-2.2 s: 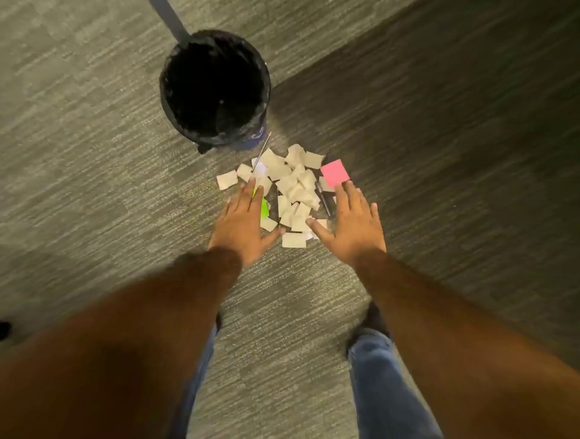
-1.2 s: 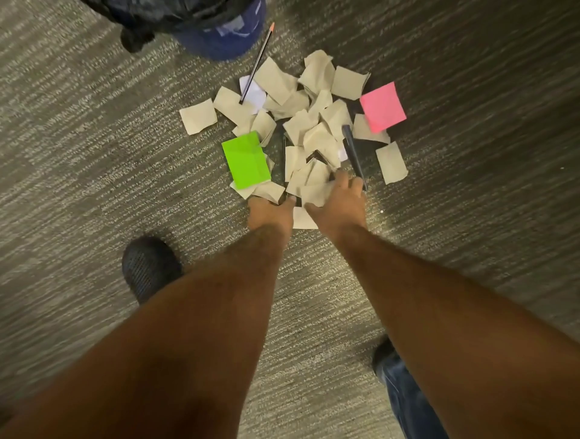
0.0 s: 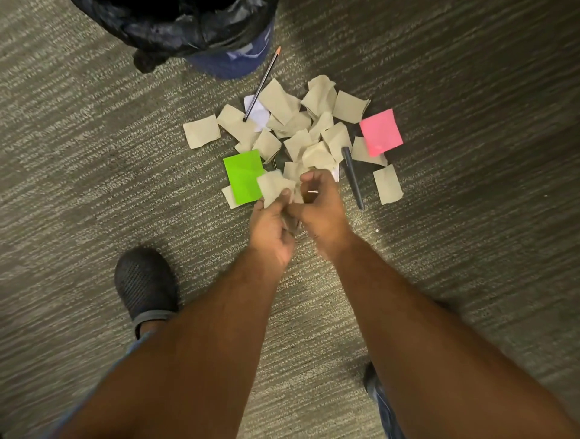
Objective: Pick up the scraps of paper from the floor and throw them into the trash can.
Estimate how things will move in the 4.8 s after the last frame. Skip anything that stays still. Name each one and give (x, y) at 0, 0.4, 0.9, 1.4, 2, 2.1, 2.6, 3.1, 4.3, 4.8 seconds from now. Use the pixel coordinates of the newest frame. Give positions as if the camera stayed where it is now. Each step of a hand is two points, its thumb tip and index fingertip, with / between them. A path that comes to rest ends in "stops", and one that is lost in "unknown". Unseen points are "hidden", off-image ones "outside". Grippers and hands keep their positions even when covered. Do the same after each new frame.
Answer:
bunch of beige paper scraps: (276, 187) (281, 198) (296, 189) (282, 170) (317, 154) (313, 157) (287, 205) (275, 173) outside outside
bunch of beige and white paper scraps: (305, 186) (311, 208) (305, 210) (314, 222) (301, 225) (316, 209) (313, 106) (317, 131) outside outside
left hand: (293, 195)/(285, 187) (289, 199)/(281, 193) (291, 199)/(293, 181) (280, 180)/(277, 162) (310, 161)/(306, 148) (306, 164)/(301, 155) (292, 199)/(289, 185) (279, 169)/(263, 152) outside (242, 144)/(235, 133)
right hand: (287, 215)/(299, 182) (308, 205)/(324, 195) (299, 203)/(316, 176) (317, 220)/(326, 216) (317, 231)/(308, 217) (331, 213)/(330, 192) (334, 151)/(294, 122) (323, 136)/(322, 125) outside (315, 114)/(318, 101)

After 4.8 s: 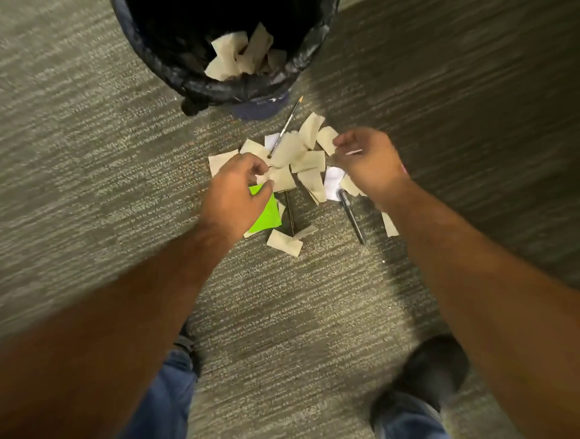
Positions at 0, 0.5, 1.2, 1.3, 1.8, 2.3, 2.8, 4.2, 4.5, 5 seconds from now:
bunch of beige paper scraps: (258, 158) (246, 169) (239, 173) (246, 176) (258, 184) (284, 186) (270, 160) (246, 117) (204, 49) (233, 57)
large bunch of beige paper scraps: (311, 154) (312, 169) (311, 172) (307, 171) (315, 179) (351, 167) (342, 161) (328, 60) (278, 18) (256, 46)
left hand: (270, 181)/(265, 172) (259, 165)/(261, 142) (245, 188)/(245, 185) (248, 186)/(246, 180) (248, 193)/(247, 181) (277, 192)/(278, 171) (279, 162)/(271, 154) (242, 95)/(232, 86) (191, 25)/(182, 3) (219, 13)/outside
right hand: (334, 159)/(336, 148) (285, 162)/(304, 132) (324, 192)/(315, 148) (322, 199)/(298, 148) (308, 190)/(305, 169) (333, 175)/(344, 162) (338, 175)/(334, 149) (328, 63)/(335, 31) (269, 11)/outside (295, 14)/(310, 1)

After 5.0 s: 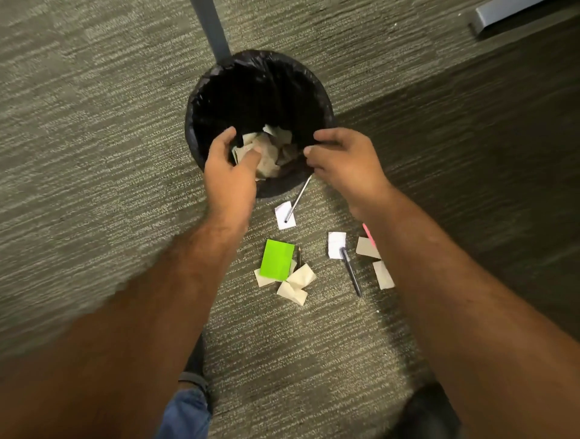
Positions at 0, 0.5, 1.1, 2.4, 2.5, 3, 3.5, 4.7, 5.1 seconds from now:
small bunch of beige paper scraps: (296, 284) (296, 284) (314, 291) (317, 320) (317, 319) (313, 320) (303, 323) (301, 319) (306, 315)
small bunch of beige and white paper scraps: (376, 261) (381, 269) (384, 275) (361, 264) (361, 263) (363, 257) (363, 267) (288, 279) (300, 275)
left hand: (256, 151)/(236, 130) (313, 252)/(315, 236) (301, 304)/(313, 274) (314, 325)/(321, 297) (315, 324)/(320, 300) (313, 324)/(300, 299) (303, 331)/(292, 312) (292, 321)/(286, 314) (306, 320)/(293, 320)
right hand: (305, 152)/(314, 140) (370, 260)/(371, 253) (384, 291)/(393, 273) (373, 271)/(359, 265) (372, 270)/(362, 265) (376, 273)/(363, 264) (366, 260)/(369, 248) (294, 281)/(289, 265) (303, 277)/(304, 260)

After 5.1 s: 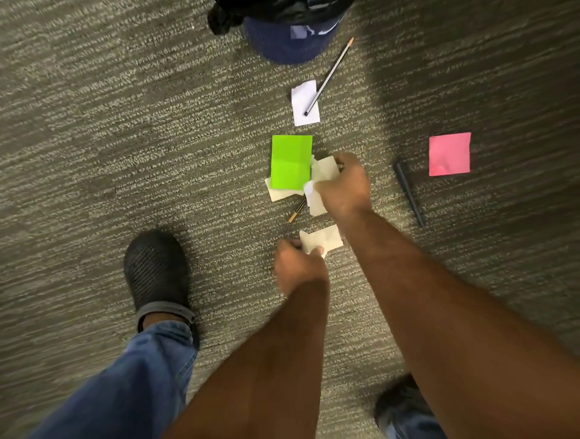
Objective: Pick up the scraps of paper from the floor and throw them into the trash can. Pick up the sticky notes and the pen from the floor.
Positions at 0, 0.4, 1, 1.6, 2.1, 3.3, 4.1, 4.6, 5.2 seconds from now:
small bunch of beige paper scraps: (321, 241) (330, 242) (287, 192) (304, 165) (313, 182) (305, 201) (271, 150) outside outside
small bunch of beige and white paper scraps: (321, 184) (348, 183) (330, 188) (342, 176) (355, 176) (341, 177) (361, 169) outside outside
left hand: (320, 248)/(304, 246) (318, 248)/(316, 249) (281, 188)/(270, 178) (293, 157)/(299, 151) (311, 185)/(304, 160) (310, 192)/(315, 165) (262, 149)/(259, 138) outside (329, 110)/(337, 97)
right hand: (323, 189)/(326, 166) (352, 186)/(360, 175) (333, 180)/(330, 170) (348, 168)/(347, 156) (361, 167)/(362, 156) (346, 173)/(348, 156) (374, 161)/(375, 149) outside (428, 110)/(436, 96)

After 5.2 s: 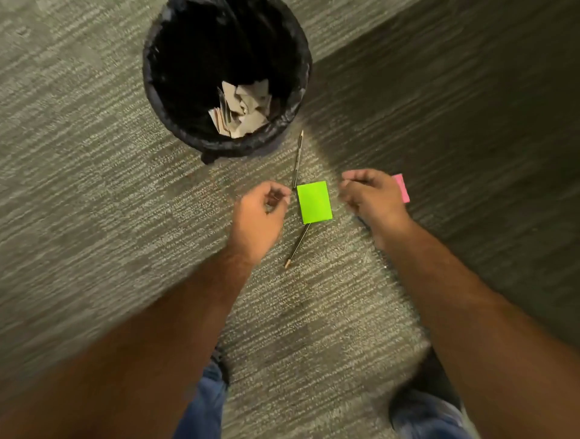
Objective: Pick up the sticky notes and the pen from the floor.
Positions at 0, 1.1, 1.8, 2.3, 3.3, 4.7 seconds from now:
green sticky note pad: (314, 202) (306, 182) (297, 206) (281, 215) (319, 224) (314, 225)
pink sticky note pad: (400, 187) (400, 187) (400, 187) (400, 187) (400, 187) (317, 230)
silver and black striped pencil: (298, 160) (298, 160) (298, 160) (305, 173) (306, 213) (297, 212)
black and gold pencil: (297, 245) (297, 245) (341, 198) (305, 217) (309, 242) (297, 219)
left hand: (284, 203)/(286, 196) (308, 190)/(291, 181) (304, 215)/(297, 207) (274, 220)/(276, 210) (311, 215)/(320, 219) (300, 220)/(298, 208)
right hand: (341, 192)/(341, 186) (338, 226)/(337, 221) (331, 202)/(332, 202) (304, 187)/(311, 182) (315, 233)/(324, 221) (315, 239)/(324, 229)

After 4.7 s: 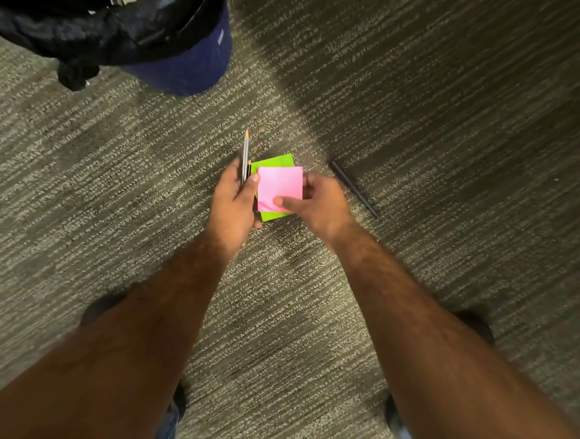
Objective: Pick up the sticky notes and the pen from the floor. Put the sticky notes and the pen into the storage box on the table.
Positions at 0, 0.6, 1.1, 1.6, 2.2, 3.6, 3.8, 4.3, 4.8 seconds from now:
green sticky note pad: (274, 181) (273, 199) (263, 221) (291, 234) (333, 174) hidden hidden hidden hidden
pink sticky note pad: (280, 189) (273, 211) (261, 219) (286, 215) (313, 173) hidden hidden hidden hidden
black pen: (354, 188) (354, 188) (354, 188) (353, 182) (578, 115) hidden hidden hidden hidden
silver and black striped pencil: (246, 163) (231, 199) hidden (274, 237) hidden hidden hidden hidden hidden
black and gold pencil: (250, 176) (248, 200) (221, 209) (257, 211) hidden hidden hidden hidden hidden
left hand: (254, 177)/(250, 159) (266, 209)/(268, 203) (255, 213)/(257, 213) (277, 210)/(280, 213) (302, 151)/(310, 158) unknown
right hand: (278, 203)/(290, 187) (272, 228)/(283, 216) (288, 202)/(289, 220) (367, 204)/(365, 190) (470, 192)/(452, 179) unknown

